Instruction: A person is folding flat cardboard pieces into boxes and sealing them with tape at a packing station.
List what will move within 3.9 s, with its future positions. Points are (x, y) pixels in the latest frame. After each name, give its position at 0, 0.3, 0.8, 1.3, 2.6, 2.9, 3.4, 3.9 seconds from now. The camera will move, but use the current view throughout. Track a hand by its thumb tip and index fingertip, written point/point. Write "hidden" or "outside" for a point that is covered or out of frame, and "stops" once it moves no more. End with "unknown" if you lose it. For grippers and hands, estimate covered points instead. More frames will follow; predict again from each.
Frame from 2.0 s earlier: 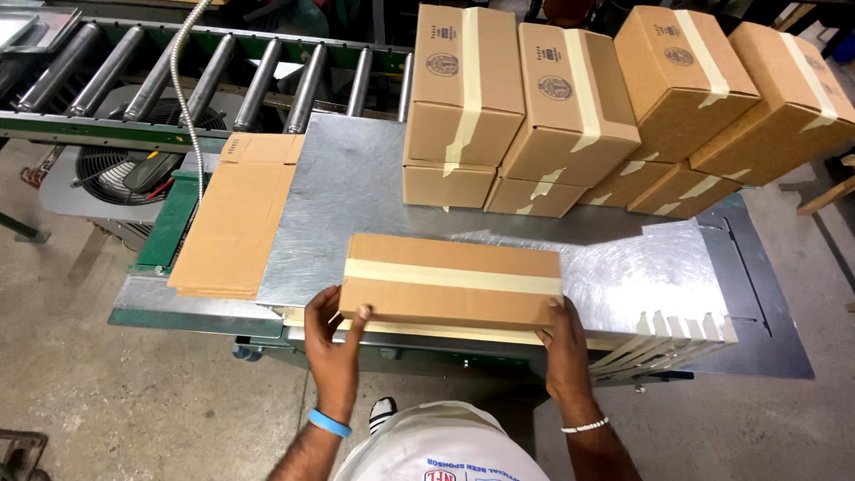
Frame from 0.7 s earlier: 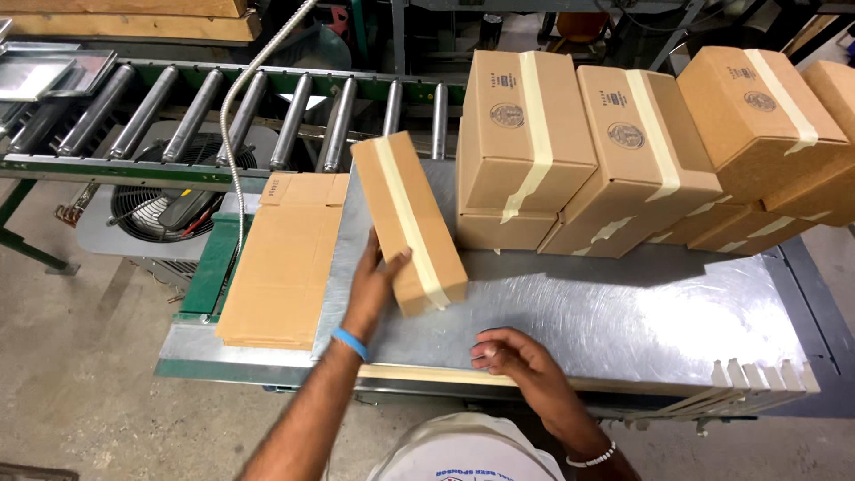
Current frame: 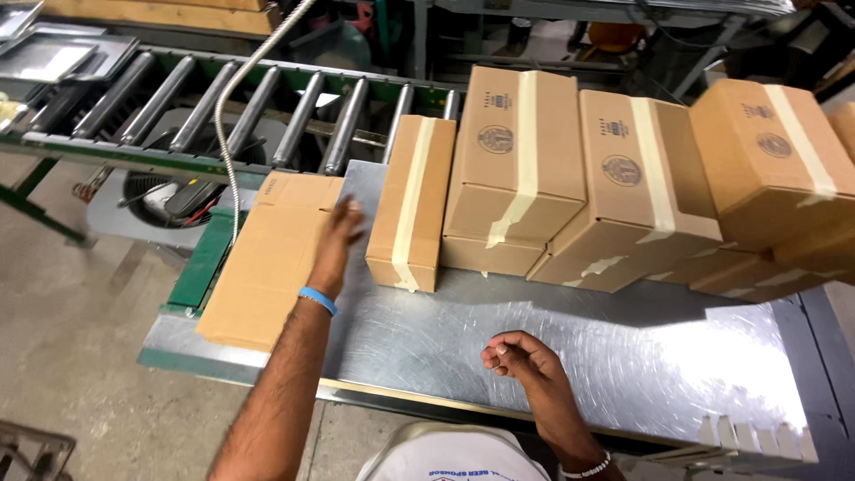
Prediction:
foldable cardboard box with printed logo: (270, 258) (270, 258) (251, 271) (154, 338) (573, 373) (599, 364) (584, 348) (594, 349)
left hand: (356, 209)/(352, 192) (272, 283)/(201, 330) (241, 322)/(214, 352) outside (481, 339)/(466, 283) (500, 329)/(511, 311) (528, 363)/(536, 319) (524, 389)/(535, 319)
right hand: (501, 349)/(490, 349) (500, 343)/(490, 345) (489, 349)/(481, 351) (440, 401)/(467, 332) (690, 434)/(675, 407) (686, 377)/(710, 326) (673, 342)/(672, 303) (730, 424)/(737, 403)

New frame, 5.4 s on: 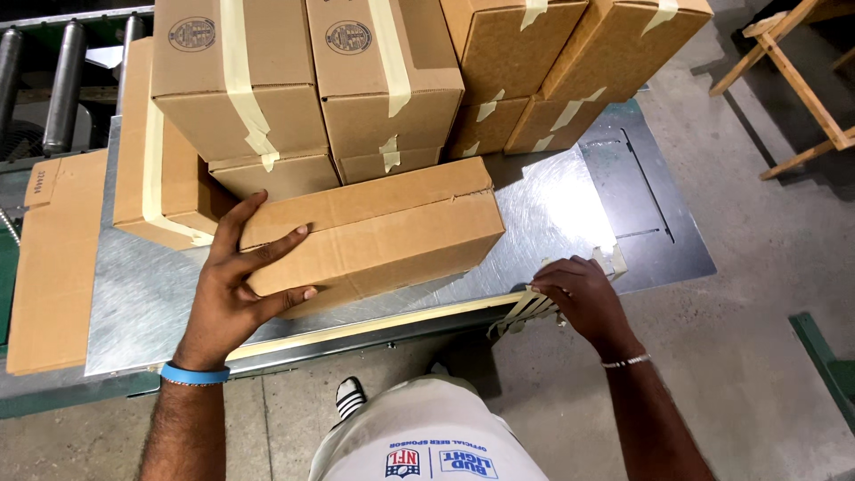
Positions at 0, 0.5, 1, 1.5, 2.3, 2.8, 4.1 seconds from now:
foldable cardboard box with printed logo: (371, 235) (362, 236) (360, 240) (334, 244) (317, 248) stops
strip of masking tape: (514, 311) (518, 377) (460, 383) (391, 255) (416, 218) (369, 245) (357, 210)
left hand: (318, 296)/(305, 230) (312, 289)/(300, 236) (320, 289)/(309, 234) (324, 281)/(318, 226) (416, 256)/(416, 204) (316, 339)/(309, 321) (240, 236)/(239, 232)
right hand: (537, 285)/(531, 282) (551, 426)/(550, 422) (475, 382)/(470, 360) (422, 184)/(437, 143) (434, 163)/(458, 140) (457, 146)/(471, 144) (470, 148)/(487, 141)

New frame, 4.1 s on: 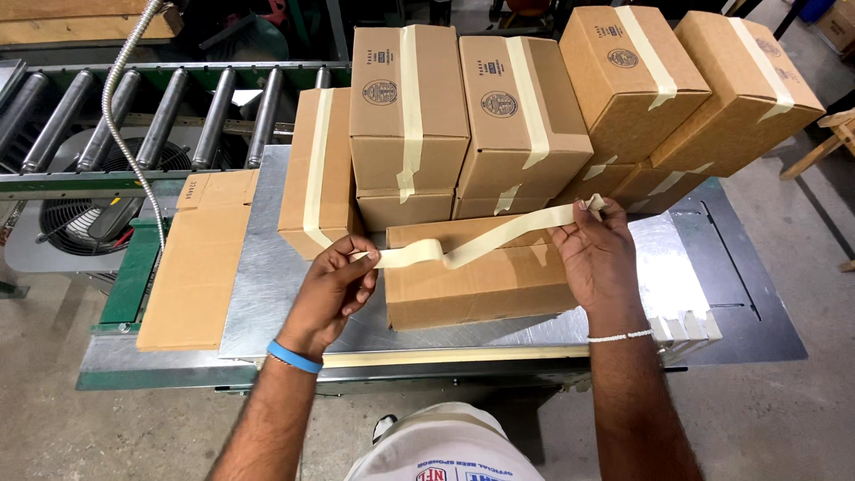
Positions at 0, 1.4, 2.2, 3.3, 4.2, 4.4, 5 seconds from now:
foldable cardboard box with printed logo: (478, 273) (478, 269) (478, 269) (499, 273) (490, 273) (486, 274) (469, 268)
strip of masking tape: (478, 246) (483, 239) (484, 239) (523, 220) (501, 227) stops
left hand: (378, 255)/(376, 252) (383, 249)/(390, 259) (381, 246)/(387, 241) (431, 311)/(412, 244) (431, 309)/(410, 253) (380, 259)/(408, 247) (392, 276)/(409, 239)
right hand: (581, 204)/(598, 200) (574, 208)/(595, 202) (568, 210)/(590, 202) (611, 217)/(679, 214) (625, 214)/(635, 206) (626, 212)/(630, 203) (623, 201)/(614, 188)

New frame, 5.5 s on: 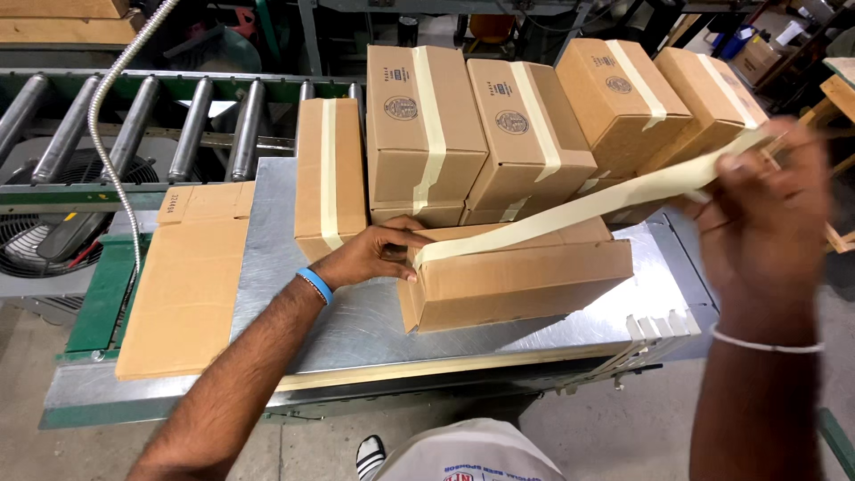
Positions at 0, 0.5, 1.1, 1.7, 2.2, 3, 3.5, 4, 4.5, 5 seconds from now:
strip of masking tape: (588, 207) (615, 189) (626, 168) (558, 230) (537, 238) (513, 244) (488, 242) (521, 242) (521, 240) (507, 240)
left hand: (415, 279)/(434, 247) (422, 275)/(439, 244) (435, 269)/(444, 241) (445, 272)/(445, 245) (442, 274)/(446, 248) (443, 274)/(449, 243) (444, 274)/(448, 242) (443, 276)/(443, 238) (442, 274)/(439, 233) (430, 285)/(419, 243)
right hand: (721, 163)/(755, 131) (779, 140)/(819, 86) (812, 73)/(811, 68) (686, 201)/(688, 204) (654, 211)/(654, 213) (601, 242)/(597, 246) (589, 259)/(588, 262) (617, 235)/(636, 232) (432, 289)/(426, 249) (465, 279)/(460, 250)

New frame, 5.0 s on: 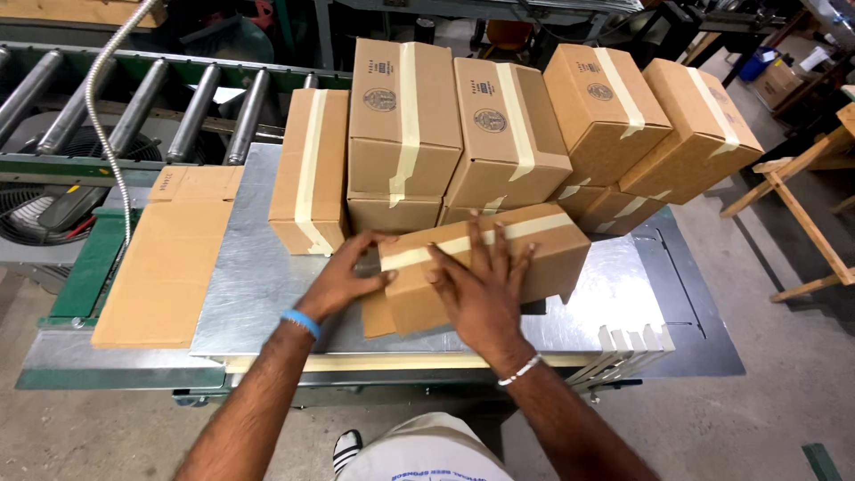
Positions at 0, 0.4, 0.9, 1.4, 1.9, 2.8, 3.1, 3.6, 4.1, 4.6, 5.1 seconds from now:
foldable cardboard box with printed logo: (478, 269) (491, 267) (491, 276) (491, 277) (485, 278) (475, 332) (468, 301) (466, 288) (478, 297) stops
strip of masking tape: (477, 240) (489, 244) (490, 263) (492, 267) (489, 266) hidden hidden hidden hidden hidden hidden
left hand: (398, 279)/(393, 238) (432, 324)/(415, 249) (424, 332)/(412, 260) (424, 335)/(437, 269) (427, 329)/(438, 269) (356, 352)/(345, 305) (388, 310)/(349, 278) (433, 321)/(392, 291) (413, 307)/(405, 266) (432, 310)/(386, 257) (426, 291)/(421, 266)
right hand: (429, 275)/(430, 247) (434, 288)/(439, 254) (551, 264)/(557, 236) (558, 265)/(568, 237) (557, 272)/(572, 240) (622, 335)/(600, 306) (554, 319)/(584, 301) (563, 295)/(570, 276) (567, 294)/(549, 261) (542, 312)/(569, 226) (536, 293)/(543, 280)

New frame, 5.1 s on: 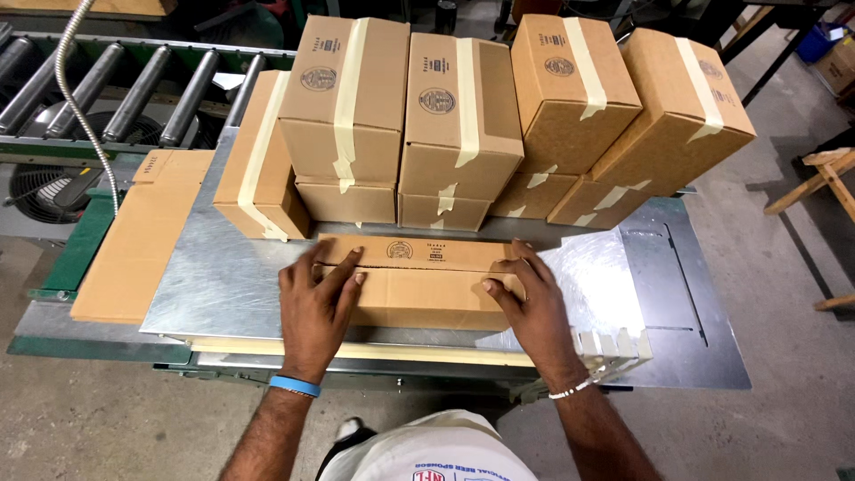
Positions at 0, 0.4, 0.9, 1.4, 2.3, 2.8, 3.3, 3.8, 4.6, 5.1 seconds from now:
foldable cardboard box with printed logo: (419, 281) (414, 281) (417, 279) (417, 279) (413, 276) stops
strip of masking tape: hidden hidden (557, 365) (551, 371) outside (524, 467) (409, 319) (434, 289) (391, 256) (376, 249)
left hand: (364, 276)/(361, 250) (380, 315)/(378, 269) (380, 312)/(376, 263) (381, 311)/(378, 261) (377, 307)/(372, 258) (379, 308)/(375, 258) (383, 307)/(379, 257) (408, 287)/(400, 245) (296, 292)/(287, 276) (263, 258)/(263, 259)
right hand: (485, 283)/(496, 269) (494, 274)/(499, 264) (582, 336)/(583, 315) (588, 338)/(582, 335) outside (540, 456)/(544, 437) (458, 281)/(478, 275) (451, 254)/(470, 230) (464, 254)/(498, 234) (484, 242)/(509, 231)

